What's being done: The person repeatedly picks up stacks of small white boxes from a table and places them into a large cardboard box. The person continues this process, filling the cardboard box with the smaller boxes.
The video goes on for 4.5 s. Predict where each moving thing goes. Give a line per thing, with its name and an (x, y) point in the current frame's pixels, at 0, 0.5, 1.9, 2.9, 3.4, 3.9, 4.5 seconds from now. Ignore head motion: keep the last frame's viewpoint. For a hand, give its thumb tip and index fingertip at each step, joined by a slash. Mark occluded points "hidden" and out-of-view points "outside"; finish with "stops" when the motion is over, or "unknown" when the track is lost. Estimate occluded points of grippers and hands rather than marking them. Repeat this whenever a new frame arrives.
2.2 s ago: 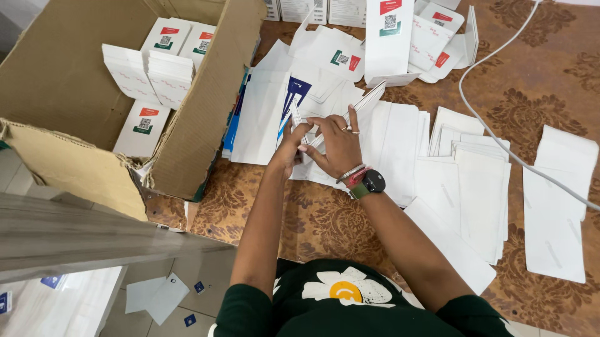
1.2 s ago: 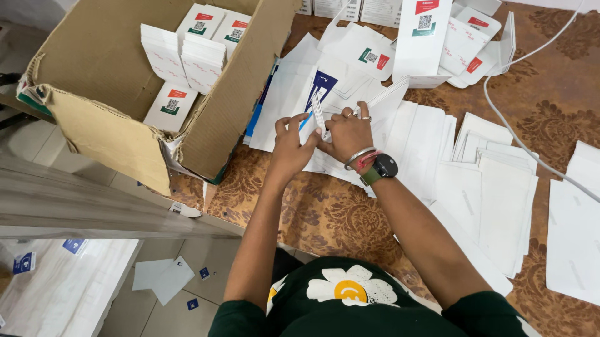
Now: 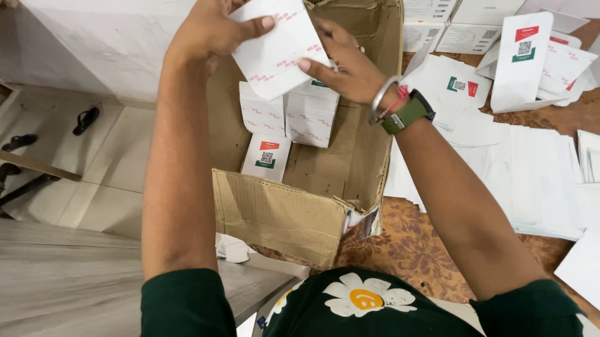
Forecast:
stack of white QR-code stands: (279, 42) (277, 43) (285, 83) (280, 91) (278, 90) (278, 87) (280, 83)
left hand: (273, 24)/(265, 4) (288, 42)/(282, 23) (273, 104)/(280, 91) (275, 118)/(281, 100) (291, 120)/(293, 99) (277, 127)/(280, 105) (281, 119)/(284, 98)
right hand: (306, 67)/(308, 38) (278, 127)/(284, 90) (286, 135)/(281, 116) (292, 138)/(302, 91) (311, 135)/(308, 99) (312, 132)/(311, 103) (310, 135)/(308, 108)

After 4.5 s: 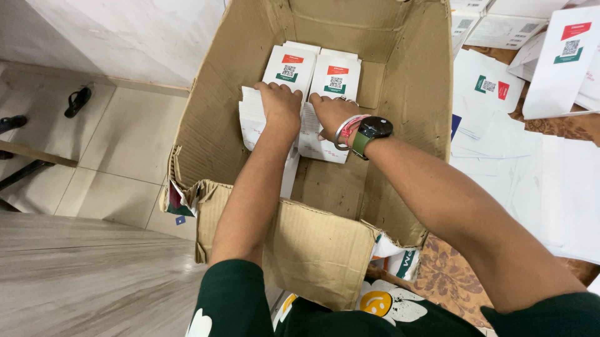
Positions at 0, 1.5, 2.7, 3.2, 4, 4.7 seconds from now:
stack of white QR-code stands: (562, 62) (562, 62) (562, 62) (562, 62) (555, 117) (522, 140)
left hand: (288, 119)/(290, 95) (528, 196)/(531, 163) (598, 253)/outside (582, 170)/(572, 140) (558, 144)/(540, 126) (526, 179)/(503, 139)
right hand: (321, 138)/(320, 108) (544, 172)/(547, 167) outside (586, 186)/outside (542, 176)/(552, 154) (558, 141)/(572, 126)

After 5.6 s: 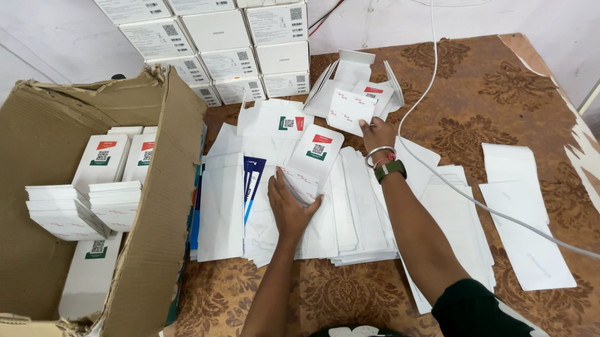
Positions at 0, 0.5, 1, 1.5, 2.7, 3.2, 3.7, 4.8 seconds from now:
stack of white QR-code stands: (311, 164) (316, 170) (311, 170) (313, 162) (324, 174) (323, 175) (322, 182) (314, 187)
white QR-code stand: (354, 109) (319, 166) hidden hidden hidden hidden hidden hidden
white QR-code stand: (374, 121) (374, 121) (374, 121) (347, 82) (372, 105) (373, 117) (403, 166) (379, 171)
left hand: (322, 197)/(276, 169) (325, 201)/(277, 170) (322, 198)/(282, 169) (325, 197)/(284, 168) (327, 207)/(287, 176) (327, 206)/(287, 176) (328, 208)/(285, 178) (326, 208)/(282, 178)
right hand: (357, 124)/(364, 132) (316, 186)/(315, 198) (318, 126)/(318, 125) (315, 101)/(324, 107) (343, 129)/(349, 132) (367, 126)/(374, 131) (378, 134)/(384, 128) (330, 136)/(353, 137)

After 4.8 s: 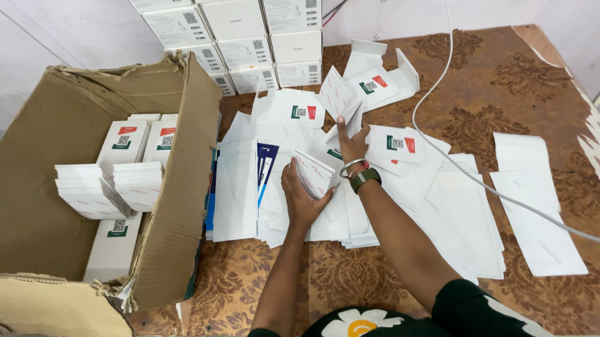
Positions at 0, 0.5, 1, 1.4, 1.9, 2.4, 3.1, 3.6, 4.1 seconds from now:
stack of white QR-code stands: (322, 167) (320, 167) (331, 161) (330, 160) (324, 161) (334, 160) (319, 177) (333, 169) (319, 174)
white QR-code stand: (384, 142) (372, 134) (336, 154) (335, 153) hidden hidden hidden hidden hidden
white QR-code stand: (358, 91) (358, 91) (358, 91) (358, 91) (364, 87) (357, 91) (360, 156) (340, 163) hidden
white QR-code stand: hidden hidden hidden hidden hidden (366, 80) (338, 123) stops
right hand: (338, 122)/(360, 123) (341, 145)/(343, 139) (328, 156)/(327, 169) (325, 153)/(314, 165) (333, 104)/(335, 99) (352, 110)/(362, 107) (350, 154)/(356, 145) (337, 170)/(339, 189) (323, 150)/(330, 141)

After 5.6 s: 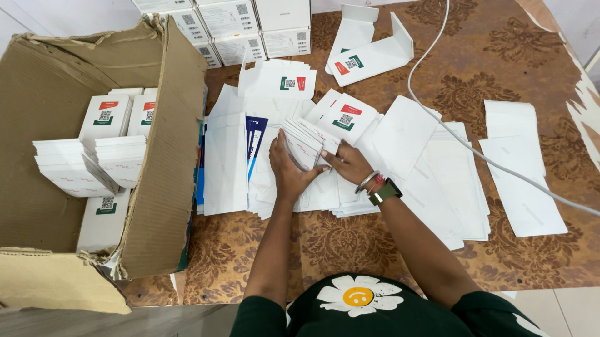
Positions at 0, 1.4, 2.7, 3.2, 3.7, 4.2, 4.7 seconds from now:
stack of white QR-code stands: (323, 136) (338, 135) (338, 147) (339, 146) (316, 126) (125, 96) (33, 82)
left hand: (329, 169)/(279, 132) (308, 137)/(286, 139) (338, 158)/(324, 152) (326, 180)/(312, 139) (325, 156)/(296, 112) (160, 140)/(79, 87) outside/(4, 77)
right hand: (323, 153)/(325, 156) (317, 174)/(320, 143) (318, 201)/(317, 164) (315, 197)/(327, 183) (310, 179)/(308, 139) (159, 158)/(140, 122) (54, 110)/(45, 80)

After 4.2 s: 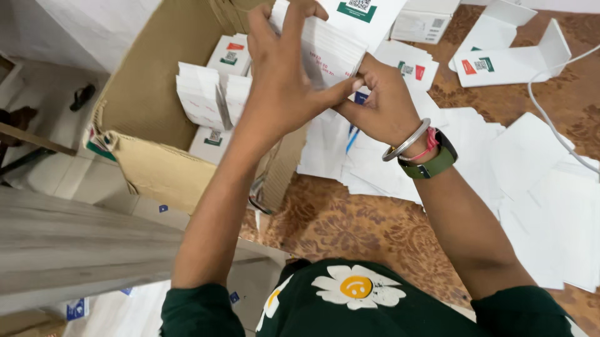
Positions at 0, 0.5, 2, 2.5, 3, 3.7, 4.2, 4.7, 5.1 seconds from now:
stack of white QR-code stands: (337, 33) outside (235, 49) (243, 63) (268, 74) (239, 52) (243, 55) (215, 48) (215, 48)
left hand: (346, 84)/(317, 13) (180, 2)/outside (223, 109)/(223, 95) (227, 110)/(225, 93) (229, 110)/(236, 63) (224, 82)/(230, 58) (233, 91)/(229, 60) (214, 42)/(211, 20) (251, 78)/(246, 52)
right hand: (330, 101)/(328, 62) (226, 33)/(228, 3) (247, 80)/(253, 64) (249, 90)/(263, 81) (305, 80)/(303, 91) (279, 52)/(280, 64) (279, 70)/(278, 77) (198, 20)/(199, 8) (253, 50)/(232, 35)

